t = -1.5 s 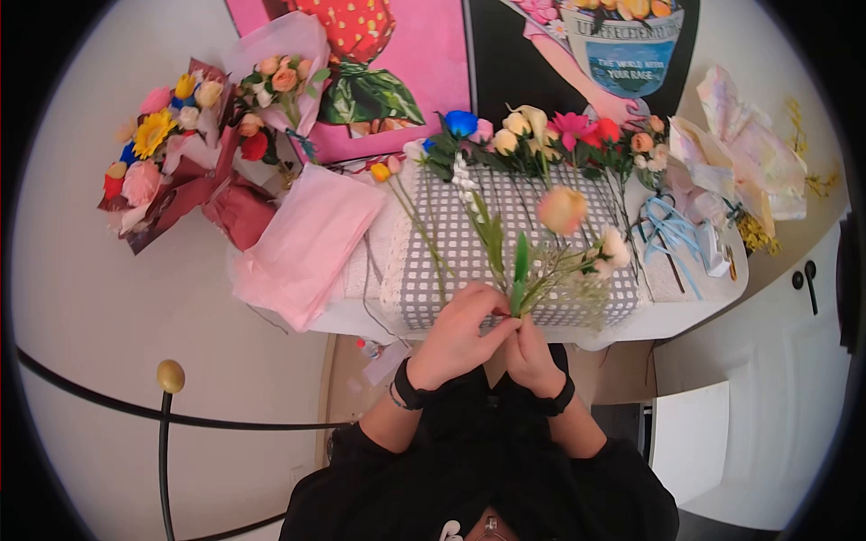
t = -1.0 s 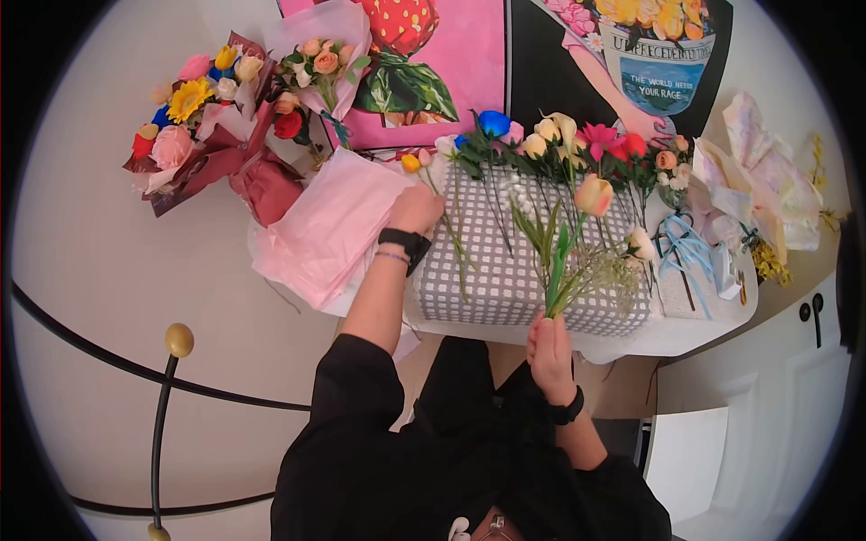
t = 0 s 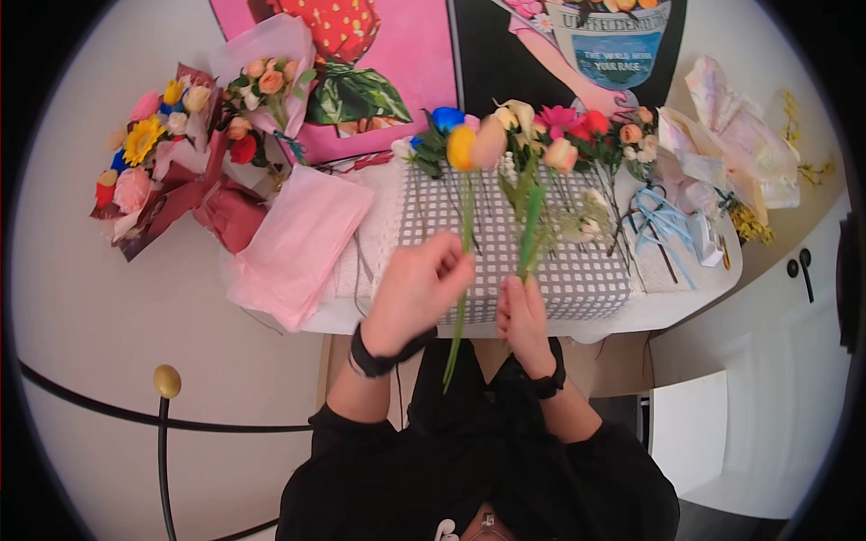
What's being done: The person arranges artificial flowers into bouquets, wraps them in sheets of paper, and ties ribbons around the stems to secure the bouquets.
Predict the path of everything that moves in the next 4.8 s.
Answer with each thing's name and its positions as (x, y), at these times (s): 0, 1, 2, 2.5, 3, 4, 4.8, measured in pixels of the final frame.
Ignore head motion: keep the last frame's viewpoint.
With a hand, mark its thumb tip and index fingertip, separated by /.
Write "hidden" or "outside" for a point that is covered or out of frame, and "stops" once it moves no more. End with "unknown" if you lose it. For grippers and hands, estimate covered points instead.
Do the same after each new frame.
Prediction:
bouquet of mixed artificial flowers: (541, 216) (534, 253) (511, 265) (503, 312) (536, 308) (484, 284) (542, 291)
yellow and peach tulip pair: (470, 196) (529, 266) (478, 255) (475, 289) (520, 287) (457, 262) (529, 277)
left hand: (470, 260)/(457, 266) (512, 308)/(504, 297) (521, 312)/(512, 285) (500, 338)/(511, 312) (512, 333)/(519, 297) (487, 341)/(501, 311) (527, 338)/(526, 318)
right hand: (514, 278)/(506, 288) (491, 319)/(494, 316) (489, 320)/(494, 311) (490, 340)/(486, 307) (492, 341)/(491, 316) (498, 328)/(499, 312) (517, 329)/(510, 316)

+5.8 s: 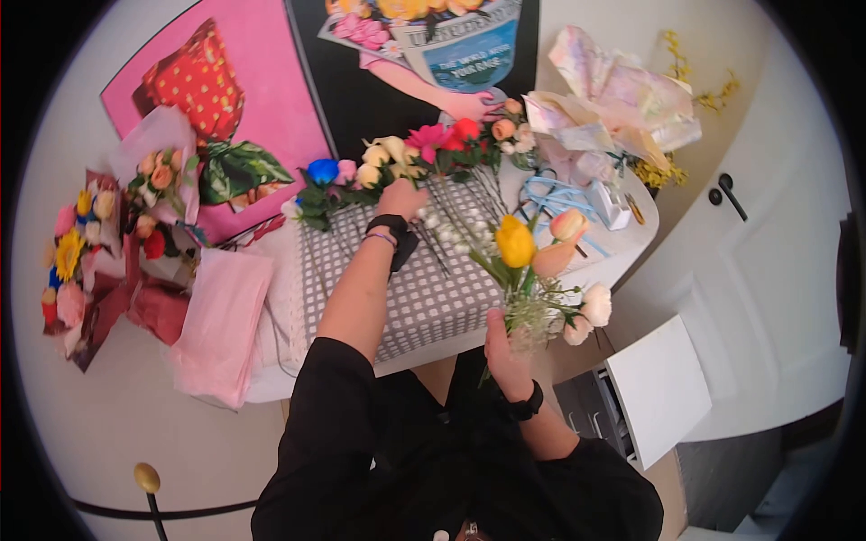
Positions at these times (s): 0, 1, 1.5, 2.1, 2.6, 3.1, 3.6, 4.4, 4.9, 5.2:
bouquet of mixed artificial flowers: (533, 281) (460, 321) (473, 308) (485, 283) (466, 308) (455, 324) (445, 324) (461, 313) (422, 374) (418, 349)
yellow and peach tulip pair: (529, 257) (417, 304) (445, 282) (476, 231) (452, 284) (447, 319) (444, 316) (459, 305) (412, 409) (415, 347)
cream calla lily: (405, 166) (161, 239) (168, 259) (444, 273) (414, 247) (385, 297) (382, 309) (343, 286) (348, 252) (339, 273)
left hand: (427, 193)/(413, 203) (283, 244)/(292, 234) (270, 251)/(280, 246) (446, 335)/(443, 338) (434, 326)/(430, 328) (425, 352)/(428, 345) (447, 362)/(433, 344) (387, 321)/(394, 323) (398, 305)/(399, 299) (403, 330)/(402, 315)
right hand: (492, 314)/(491, 333) (455, 336)/(463, 319) (459, 329)/(459, 320) (454, 318)/(442, 323) (440, 349)/(436, 341) (434, 370)/(426, 349) (431, 346)/(425, 331) (426, 349)/(413, 349) (413, 409)/(401, 386) (420, 401)/(419, 405)

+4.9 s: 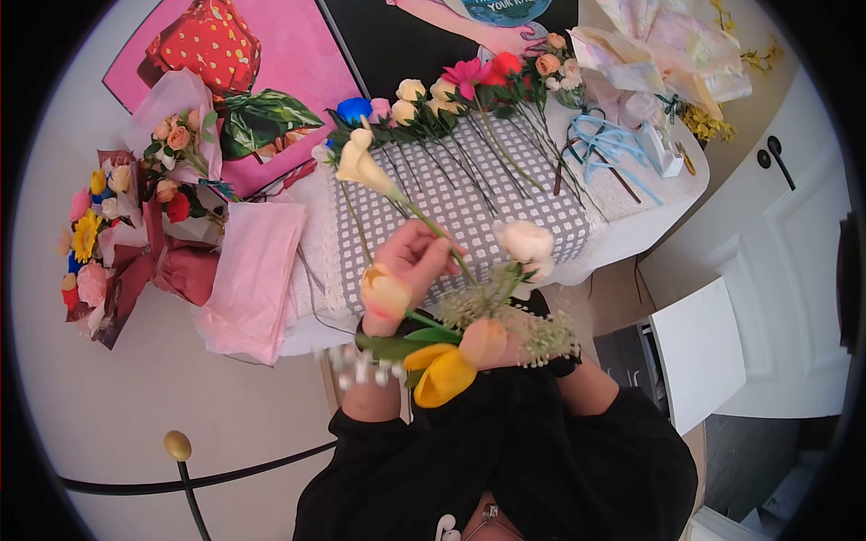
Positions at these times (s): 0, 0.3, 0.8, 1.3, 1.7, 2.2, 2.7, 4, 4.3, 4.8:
bouquet of mixed artificial flowers: (471, 322) (466, 294) (459, 283) (475, 288) (477, 289) (464, 284) (491, 259) (484, 240) (490, 219) (490, 223)
yellow and peach tulip pair: (459, 361) (462, 291) (458, 269) (476, 303) (491, 306) (476, 292) (517, 264) (452, 214) (462, 184) (461, 187)
cream calla lily: (386, 187) (376, 210) (371, 207) (408, 210) (437, 215) (447, 232) (475, 212) (514, 205) (514, 192) (509, 210)
left hand: (443, 244)/(444, 238) (450, 271)/(449, 255) (431, 276)/(438, 262) (436, 259)/(443, 248) (461, 286)/(464, 274) (452, 285)/(458, 268) (482, 336)/(484, 307) (494, 303)/(484, 275) (460, 312)/(430, 265) (460, 246)/(443, 218)
right hand: (459, 362)/(447, 335) (467, 353)/(466, 356) (469, 336)/(464, 321) (470, 324)/(464, 320) (472, 337)/(458, 342) (473, 341)/(462, 338) (473, 308)/(467, 305) (471, 300)/(461, 289) (490, 269)/(488, 262) (483, 267)/(490, 260)

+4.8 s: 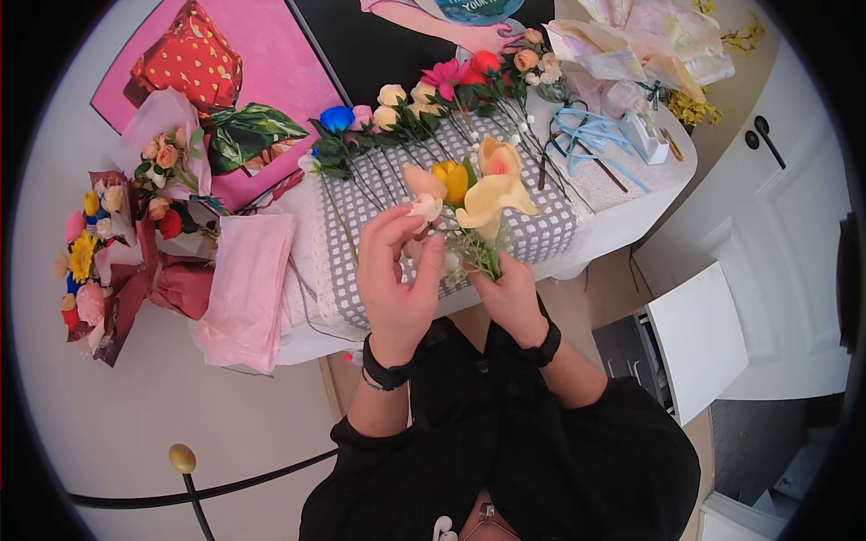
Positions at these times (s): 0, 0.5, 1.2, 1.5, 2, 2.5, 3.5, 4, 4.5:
bouquet of mixed artificial flowers: (472, 222) (468, 226) (466, 238) (463, 243) (464, 249) (499, 218) (497, 239) (497, 241) (503, 246)
yellow and peach tulip pair: (441, 188) (440, 194) (435, 204) (429, 213) (432, 224) (477, 184) (453, 213) (454, 219) (460, 232)
cream calla lily: (491, 207) (496, 217) (497, 232) (490, 255) (496, 255) (535, 188) (541, 232) (544, 234) (553, 250)
left hand: (440, 245)/(420, 219) (430, 243)/(379, 203) (422, 269)/(414, 244) (432, 272)/(432, 252) (450, 277)/(449, 269) (442, 278)/(443, 238) (468, 261)/(459, 239) (488, 299)/(481, 267) (487, 323)/(475, 286)
right hand: (468, 266)/(475, 258) (467, 269)/(471, 259) (472, 277)/(471, 261) (468, 275)/(466, 259) (464, 277)/(460, 258) (474, 268)/(469, 261) (462, 288)/(464, 270) (462, 286)/(463, 273) (512, 259)/(479, 232)

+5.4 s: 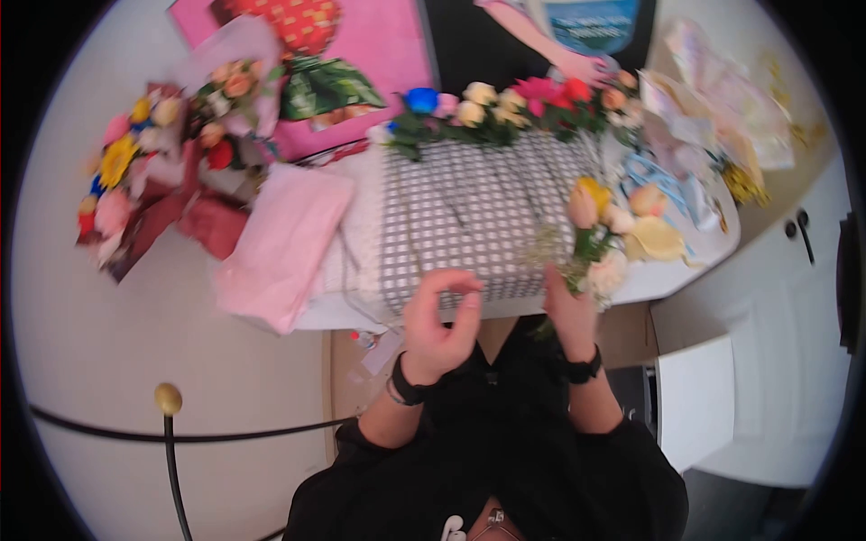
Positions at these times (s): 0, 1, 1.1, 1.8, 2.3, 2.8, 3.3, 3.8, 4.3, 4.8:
bouquet of mixed artificial flowers: (602, 246) (564, 253) (563, 254) (579, 253) (577, 265) (580, 266) (571, 283) (597, 267) (588, 269) (597, 270)
yellow and peach tulip pair: (586, 208) (548, 226) (548, 225) (571, 230) (565, 246) (567, 249) (557, 275) (605, 251) stops
cream calla lily: (651, 241) (614, 233) (613, 231) (624, 229) (619, 232) (624, 236) (627, 269) (646, 241) (629, 233) (634, 235)
left hand: (474, 299)/(465, 276) (336, 241)/(320, 224) (323, 244)/(307, 226) (303, 244)/(295, 240) (323, 240)/(309, 219) (327, 239)/(312, 224) (328, 240)/(316, 231) (309, 260)/(302, 244) (291, 296)/(277, 266) (242, 227)/(237, 217)
right hand: (544, 279)/(546, 283) (525, 288)/(527, 299) (526, 289)/(528, 300) (534, 294)/(535, 275) (531, 305)/(526, 294) (535, 307)/(537, 290) (521, 306)/(520, 291) (536, 303)/(538, 288) (533, 296)/(525, 293) (540, 292)/(530, 298)

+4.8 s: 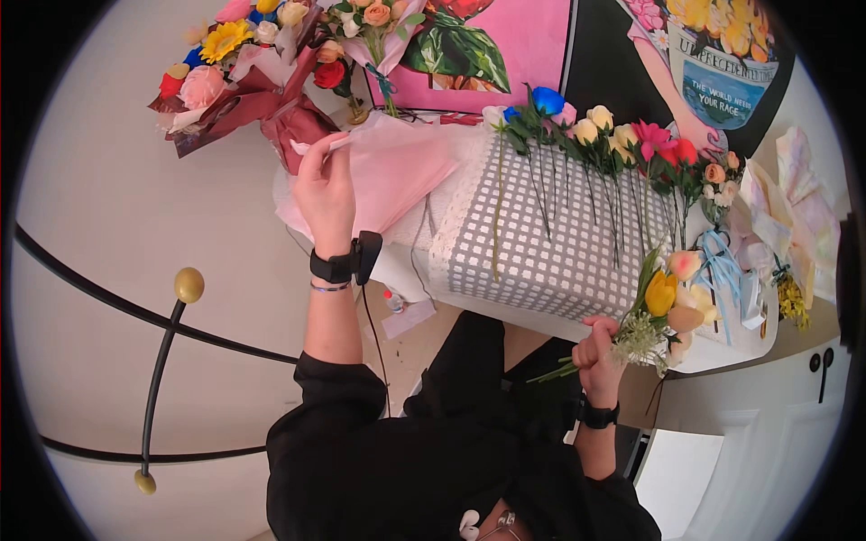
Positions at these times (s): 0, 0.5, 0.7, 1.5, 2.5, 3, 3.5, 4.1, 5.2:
bouquet of mixed artificial flowers: (656, 322) (678, 325) (717, 341) (722, 346) (721, 350) (720, 352) (704, 353) (721, 308) (666, 341)
yellow and peach tulip pair: (670, 307) (702, 308) (757, 332) (757, 330) (750, 332) (746, 334) (725, 327) (735, 277) (677, 320)
cream calla lily: (698, 304) (720, 305) hidden hidden hidden hidden (739, 364) (766, 319) (713, 342)
pink wrapping paper sheet: (382, 173) (455, 150) (535, 198) (603, 265) (597, 270) (597, 274) (590, 270) (584, 274) (613, 248)
left hand: (347, 146)/(344, 134) (474, 183)/(481, 170) (552, 309)/(571, 298) (533, 319)/(547, 309) (508, 296)/(532, 287) (523, 220)/(552, 212) (538, 200)/(544, 196) (501, 243)/(513, 229) (607, 313)/(629, 306)
right hand: (599, 322)/(588, 323) (632, 323)/(615, 324) (683, 337)/(667, 336) (693, 334)/(681, 322) unknown

